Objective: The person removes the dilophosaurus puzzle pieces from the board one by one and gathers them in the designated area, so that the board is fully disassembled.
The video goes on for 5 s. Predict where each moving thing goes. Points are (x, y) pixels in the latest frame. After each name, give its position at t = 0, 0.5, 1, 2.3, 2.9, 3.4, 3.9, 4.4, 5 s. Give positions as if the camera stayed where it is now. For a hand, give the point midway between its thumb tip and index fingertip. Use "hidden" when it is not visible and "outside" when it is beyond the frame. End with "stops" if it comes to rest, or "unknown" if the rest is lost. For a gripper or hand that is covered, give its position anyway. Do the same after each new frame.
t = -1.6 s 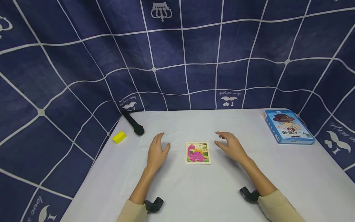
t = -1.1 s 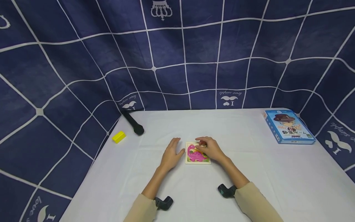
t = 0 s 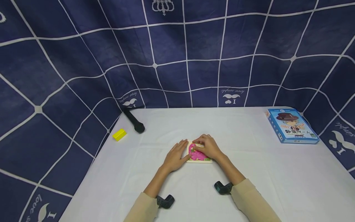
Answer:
puzzle piece with pink dinosaur head: (192, 146) (192, 146) (193, 146) (198, 142) (219, 141) (219, 141) hidden hidden hidden
right hand: (191, 147) (191, 146) (191, 146) (199, 140) (220, 140) (220, 142) (205, 144) (199, 146) (198, 147)

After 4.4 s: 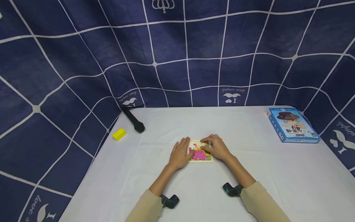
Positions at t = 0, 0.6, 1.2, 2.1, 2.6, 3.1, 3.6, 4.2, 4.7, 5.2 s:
pale puzzle piece with pink snout tip: (199, 145) (199, 145) (199, 145) (199, 144) (200, 141) (218, 136) (230, 139) stops
right hand: (199, 146) (199, 147) (199, 145) (198, 145) (200, 142) (219, 138) (231, 141) (232, 141) (232, 142) (215, 143)

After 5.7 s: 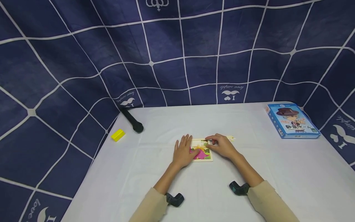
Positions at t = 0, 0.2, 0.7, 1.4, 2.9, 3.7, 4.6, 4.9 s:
corner puzzle piece with dark foliage: (206, 143) (206, 143) (206, 143) (204, 143) (242, 138) stops
right hand: (205, 144) (204, 145) (204, 145) (204, 144) (244, 138) (239, 137) (193, 149) (192, 152)

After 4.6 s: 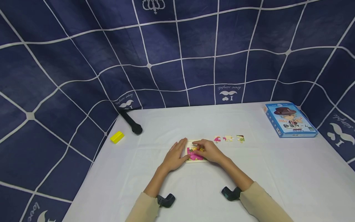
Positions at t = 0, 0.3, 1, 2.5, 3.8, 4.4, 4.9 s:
pink and green edge puzzle piece: (191, 150) (191, 150) (191, 150) (202, 145) (218, 147) stops
right hand: (192, 150) (191, 152) (190, 152) (203, 146) (218, 147) (199, 149) (195, 152)

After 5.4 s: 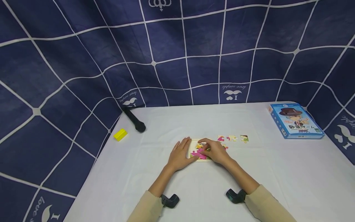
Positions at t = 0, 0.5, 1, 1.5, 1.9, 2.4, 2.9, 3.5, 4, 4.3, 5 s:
pink and yellow puzzle piece: (200, 149) (205, 147) (228, 145) (235, 146) stops
yellow and green edge puzzle piece: (208, 150) (208, 150) (208, 150) (208, 150) (208, 150) (208, 150) (208, 150) (208, 150) (208, 150) (207, 149) (220, 145)
right hand: (198, 149) (204, 146) (230, 145) (237, 147) (236, 148) (220, 148) (208, 150) (208, 151) (209, 150) (208, 150) (222, 145)

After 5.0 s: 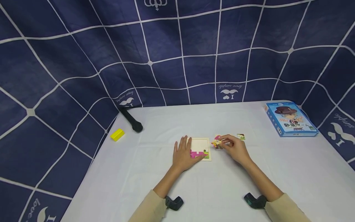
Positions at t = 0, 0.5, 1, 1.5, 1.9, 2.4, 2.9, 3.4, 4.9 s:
yellow and green edge puzzle piece: (216, 144) (243, 145) stops
right hand: (219, 143) (246, 145) (247, 146) (242, 145) (217, 147) (192, 151) (188, 156) (189, 156) (190, 153)

